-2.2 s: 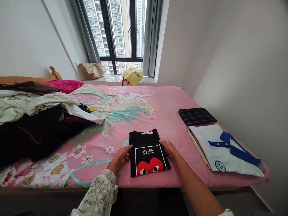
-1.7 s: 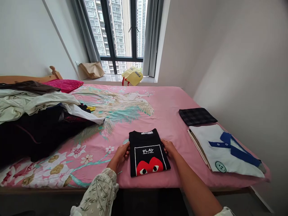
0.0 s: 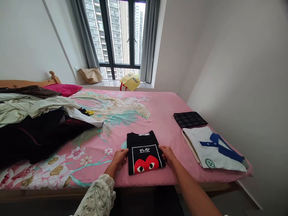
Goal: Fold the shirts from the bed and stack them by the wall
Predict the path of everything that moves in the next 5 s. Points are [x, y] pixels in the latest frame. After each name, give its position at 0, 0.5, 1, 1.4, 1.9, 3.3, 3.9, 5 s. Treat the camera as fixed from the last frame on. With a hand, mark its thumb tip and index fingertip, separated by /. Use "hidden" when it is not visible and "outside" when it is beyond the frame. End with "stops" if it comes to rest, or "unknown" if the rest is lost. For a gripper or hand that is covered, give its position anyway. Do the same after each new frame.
left hand: [130, 148]/[127, 152] [130, 150]/[127, 154] [129, 152]/[126, 156] [130, 155]/[127, 159] [132, 160]/[128, 166] [145, 162]/[142, 150] [140, 146]/[132, 137] [141, 182]/[143, 163]
right hand: [159, 146]/[160, 150] [160, 146]/[161, 152] [160, 148]/[162, 153] [160, 149]/[162, 154] [161, 155]/[162, 159] [149, 158]/[150, 149] [149, 144]/[153, 138] [151, 175]/[151, 160]

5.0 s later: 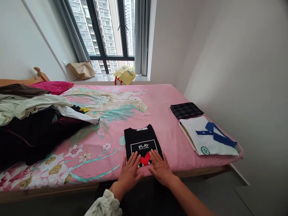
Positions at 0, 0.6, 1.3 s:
left hand: [140, 173]/[141, 155] [135, 176]/[132, 171] [149, 167]/[151, 164]
right hand: [149, 166]/[149, 152] [163, 170]/[155, 157] [152, 159]/[148, 152]

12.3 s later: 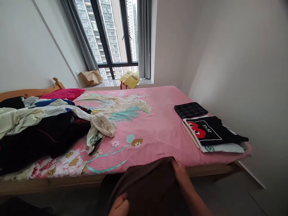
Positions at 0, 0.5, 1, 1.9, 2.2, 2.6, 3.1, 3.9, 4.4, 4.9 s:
brown T-shirt: [151, 188] [137, 198] outside outside outside outside outside outside outside outside
right hand: [170, 159]/[164, 160] [157, 193]/[150, 180] [190, 185]/[180, 180] outside outside outside [175, 214]/[163, 197] [218, 183]/[212, 176] [203, 204]/[183, 201] outside

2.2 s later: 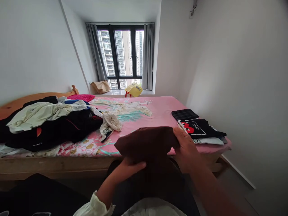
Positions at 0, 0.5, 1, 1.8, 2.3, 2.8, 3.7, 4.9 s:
brown T-shirt: [151, 155] [144, 165] [146, 153] [156, 162] [140, 167] [142, 167] [160, 159] [151, 134]
left hand: [140, 160]/[140, 149] [133, 136]/[138, 135] [125, 134]/[132, 131] [133, 170]/[141, 163] [115, 149]/[133, 148] [120, 148]/[138, 148] [145, 167]/[152, 168] [135, 125]/[136, 123]
right hand: [174, 129]/[172, 137] [170, 158]/[169, 169] [163, 157]/[157, 155] [187, 139]/[185, 137] [178, 151]/[169, 154] [169, 150]/[166, 153] [181, 113]/[182, 123] unknown

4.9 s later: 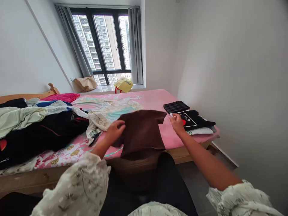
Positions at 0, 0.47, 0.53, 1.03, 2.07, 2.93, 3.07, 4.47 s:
brown T-shirt: [142, 133] [140, 136] [140, 136] [141, 136] [140, 142] [136, 140] [135, 139] [133, 140]
left hand: [123, 125]/[124, 122] [125, 157]/[126, 157] [126, 156]/[126, 157] [128, 158]/[127, 159] [116, 171]/[117, 161] unknown

